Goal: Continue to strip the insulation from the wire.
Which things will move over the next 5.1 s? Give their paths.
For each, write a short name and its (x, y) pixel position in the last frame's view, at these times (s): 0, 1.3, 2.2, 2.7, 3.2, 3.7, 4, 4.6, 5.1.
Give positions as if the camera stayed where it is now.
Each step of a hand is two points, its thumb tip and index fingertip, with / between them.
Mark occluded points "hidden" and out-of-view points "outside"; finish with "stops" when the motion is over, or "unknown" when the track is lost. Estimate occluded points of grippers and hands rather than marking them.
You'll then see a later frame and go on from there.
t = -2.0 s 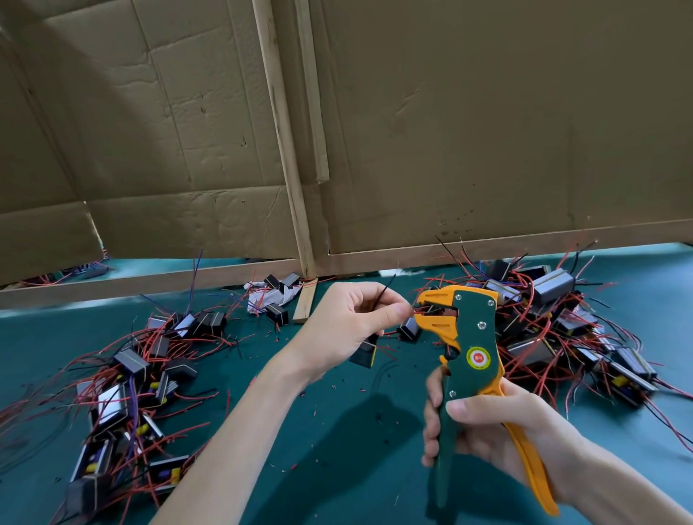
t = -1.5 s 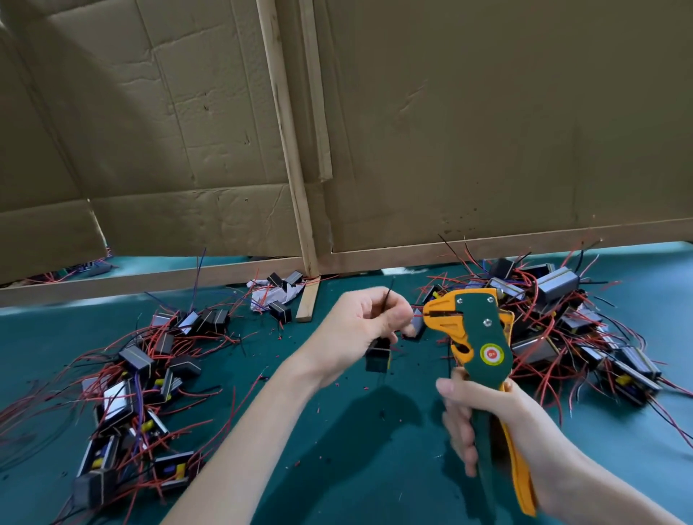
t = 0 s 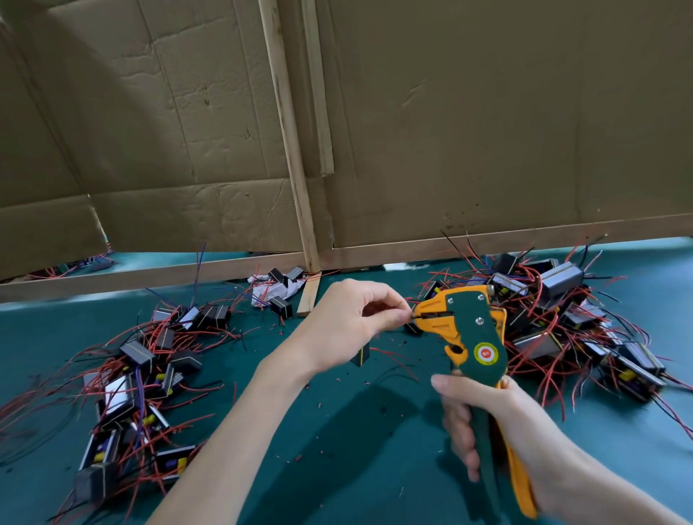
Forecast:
green and orange wire stripper: (481, 359) (473, 353) (475, 354) (479, 351) (478, 351) (489, 345) (490, 342) (473, 356) (477, 358)
black module with red wires: (361, 354) (528, 261) stops
black module with red wires: hidden hidden (290, 261) (354, 371) (379, 379) (369, 365) (363, 357) (360, 338) (371, 346)
left hand: (410, 314)/(415, 320) (219, 291)/(223, 284) (278, 264)/(278, 251) (357, 340)/(344, 355) (379, 355)/(399, 340) (410, 380)/(405, 373) (378, 329)/(385, 327) (397, 292)/(405, 298) (413, 300)/(416, 308)
right hand: (432, 399)/(461, 430) (441, 403)/(427, 380) (444, 398)/(429, 384) (449, 384)/(433, 378) (447, 381)/(433, 373) (458, 371)/(442, 362) (460, 372)/(440, 362) (446, 410)/(423, 392) (442, 412)/(428, 397)

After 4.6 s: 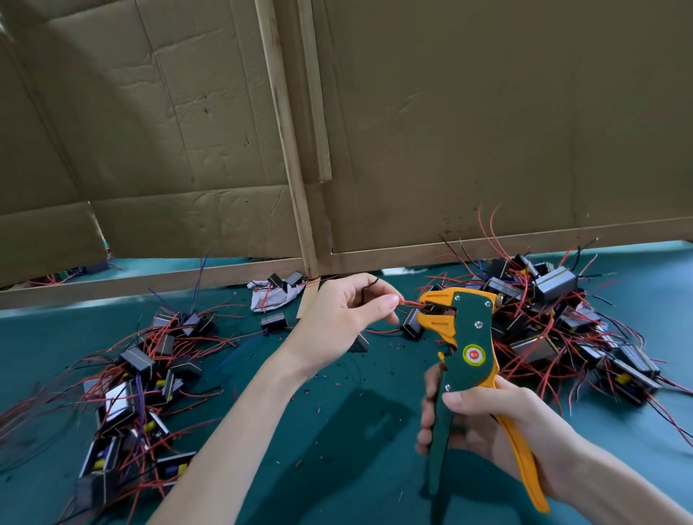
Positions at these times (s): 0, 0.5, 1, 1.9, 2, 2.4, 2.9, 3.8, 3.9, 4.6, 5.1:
green and orange wire stripper: (470, 360) (474, 362) (479, 367) (479, 359) (476, 362) (485, 368) (470, 365) (520, 330) (511, 332) (480, 350) (478, 352)
black module with red wires: (358, 343) (370, 351) (366, 359) (353, 360) (356, 358) (359, 355) (341, 351) hidden hidden (527, 263) (527, 263)
left hand: (395, 298)/(402, 304) (411, 305)/(413, 313) (410, 310)/(409, 318) (412, 307)/(415, 313) (413, 308)/(415, 313) (409, 317)/(413, 322) (390, 304)/(392, 309) (430, 167)/(431, 171) (421, 160)/(424, 164) (457, 250)/(494, 218) (280, 325)/(281, 312)
right hand: (443, 415)/(421, 397) (440, 417)/(426, 402) (428, 413)/(448, 423) (447, 420)/(432, 400) (446, 424)/(433, 405) (440, 415)/(446, 416) (440, 438)/(417, 403) (478, 356)/(467, 339) (467, 367)/(455, 346) (449, 393)/(434, 378) (446, 391)/(434, 379)

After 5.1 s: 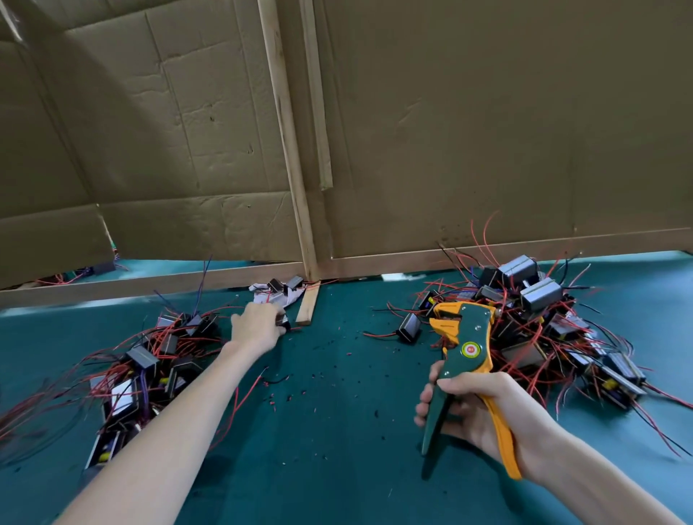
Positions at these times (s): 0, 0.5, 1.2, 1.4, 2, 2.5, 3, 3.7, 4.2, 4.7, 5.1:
green and orange wire stripper: (468, 356) (467, 356) (455, 368) (455, 371) (462, 373) (472, 354) (459, 370) (455, 371) (466, 361) (472, 354) (473, 353)
black module with blue and brown wires: (281, 324) (349, 289) (365, 328) (365, 333) (361, 338) (360, 313) (369, 321) (361, 319) (453, 211) (494, 264) (494, 264)
left hand: (280, 327)/(281, 315) (362, 276)/(369, 274) (388, 316)/(390, 321) (394, 321)/(393, 327) (396, 330)/(396, 338) (390, 319)/(389, 316) (404, 331)/(404, 331) (389, 327)/(388, 332) (462, 214)/(456, 197) (499, 235)/(483, 226) (230, 339)/(245, 339)
right hand: (437, 394)/(425, 381) (435, 397)/(422, 383) (431, 422)/(414, 411) (428, 424)/(415, 415) (419, 417)/(439, 433) (438, 404)/(429, 392) (428, 422)/(427, 418) (419, 427)/(412, 410) (436, 407)/(424, 391) (438, 385)/(426, 384) (444, 379)/(427, 370)

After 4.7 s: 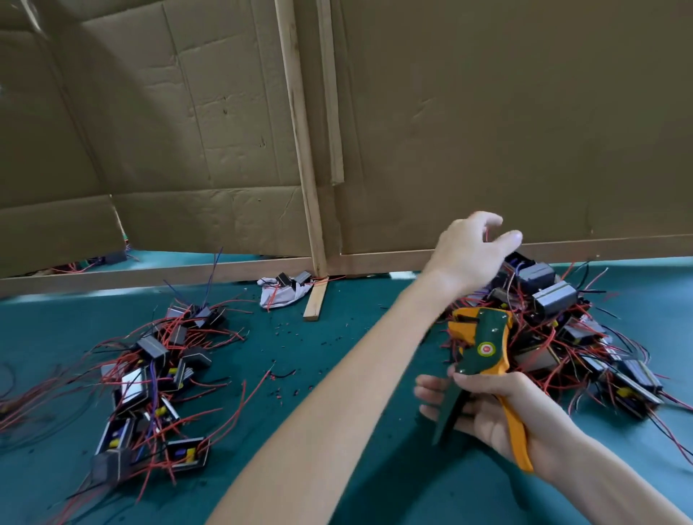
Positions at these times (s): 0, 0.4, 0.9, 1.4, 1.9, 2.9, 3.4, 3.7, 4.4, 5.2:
green and orange wire stripper: (483, 355) (484, 354) (495, 342) (486, 350) (472, 362) (463, 364) (471, 371) (473, 372) (475, 375) (477, 361)
black module with red wires: (186, 454) (186, 454) (185, 457) (349, 337) (359, 346) (343, 346) (353, 364) (357, 368) (358, 371) (361, 354)
left hand: (515, 235)/(498, 225) (239, 332)/(254, 332) (221, 449)/(227, 442) (330, 306)/(333, 312) (368, 359)/(376, 340) (382, 301)/(387, 299) (398, 317)/(398, 322) (412, 321)/(406, 328) (409, 325)/(406, 334) (383, 308)/(399, 287)
right hand: (447, 386)/(434, 384) (453, 379)/(435, 369) (469, 345)/(470, 342) (464, 367)/(446, 354) (457, 395)/(430, 406) (441, 421)/(418, 413) (430, 422)/(420, 412) (433, 424)/(427, 415) (431, 427)/(439, 427) (440, 415)/(429, 398)

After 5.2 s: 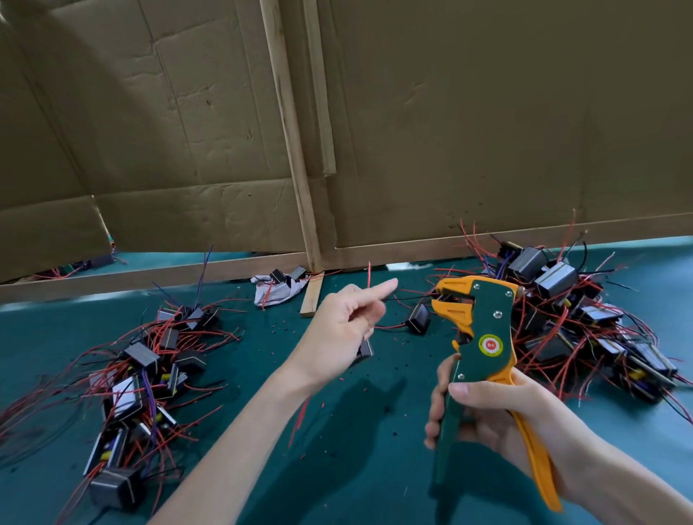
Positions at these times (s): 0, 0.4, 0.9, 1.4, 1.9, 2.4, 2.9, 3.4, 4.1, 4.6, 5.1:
green and orange wire stripper: (486, 352) (484, 357) (486, 364) (477, 365) (469, 360) (471, 360) (468, 360) (467, 360) (468, 362) (470, 361) (474, 352)
black module with red wires: (363, 350) (354, 351) (358, 359) (353, 363) (447, 241) (563, 253) stops
black module with red wires: hidden hidden hidden hidden hidden hidden hidden hidden (221, 320) (249, 260) (363, 321)
left hand: (383, 301)/(399, 278) (403, 297)/(405, 301) (411, 311)/(414, 312) (400, 316)/(401, 322) (461, 214)/(463, 212) (481, 275)/(522, 282) (227, 307)/(195, 275) (237, 337)/(230, 311) (222, 328)/(215, 314) (244, 237)/(248, 234) (374, 283)/(369, 294)
right hand: (451, 411)/(436, 393) (450, 419)/(433, 400) (450, 425)/(441, 412) (437, 421)/(431, 419) (444, 416)/(423, 405) (449, 406)/(431, 401) (444, 401)/(429, 398) (445, 396)/(431, 398) (446, 398)/(430, 403) (445, 397)/(428, 399) (452, 402)/(426, 391)

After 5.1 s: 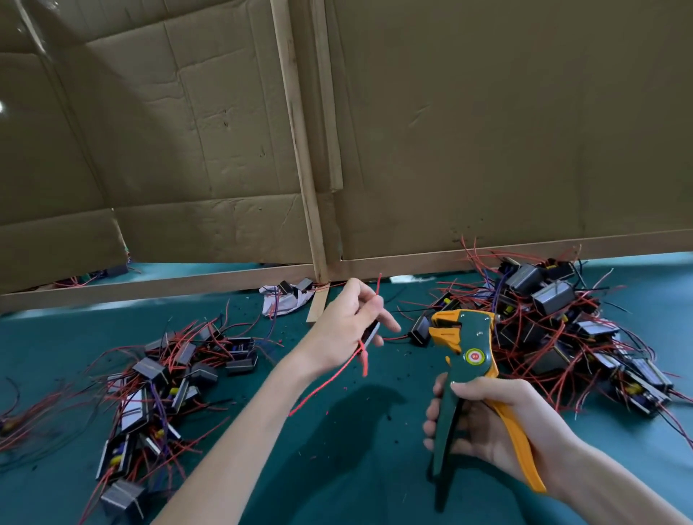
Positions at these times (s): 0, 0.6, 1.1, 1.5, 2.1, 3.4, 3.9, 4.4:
green and orange wire stripper: (472, 363) (476, 368) (476, 379) (497, 355) (480, 371) (474, 357) (464, 374) (461, 372)
black module with red wires: (368, 331) (365, 347) (358, 353) (371, 336) (367, 339) (354, 334) (530, 240) (522, 272)
left hand: (378, 296)/(374, 306) (411, 320)/(412, 325) (409, 333)/(409, 336) (394, 299)/(400, 319) (416, 316)/(419, 324) (381, 297)/(390, 303) (519, 244)/(504, 228) (437, 296)/(466, 288)
right hand: (451, 409)/(427, 399) (452, 421)/(432, 407) (440, 428)/(444, 427) (452, 397)/(445, 385) (444, 424)/(438, 412) (453, 402)/(431, 391) (444, 404)/(420, 398) (454, 406)/(418, 395)

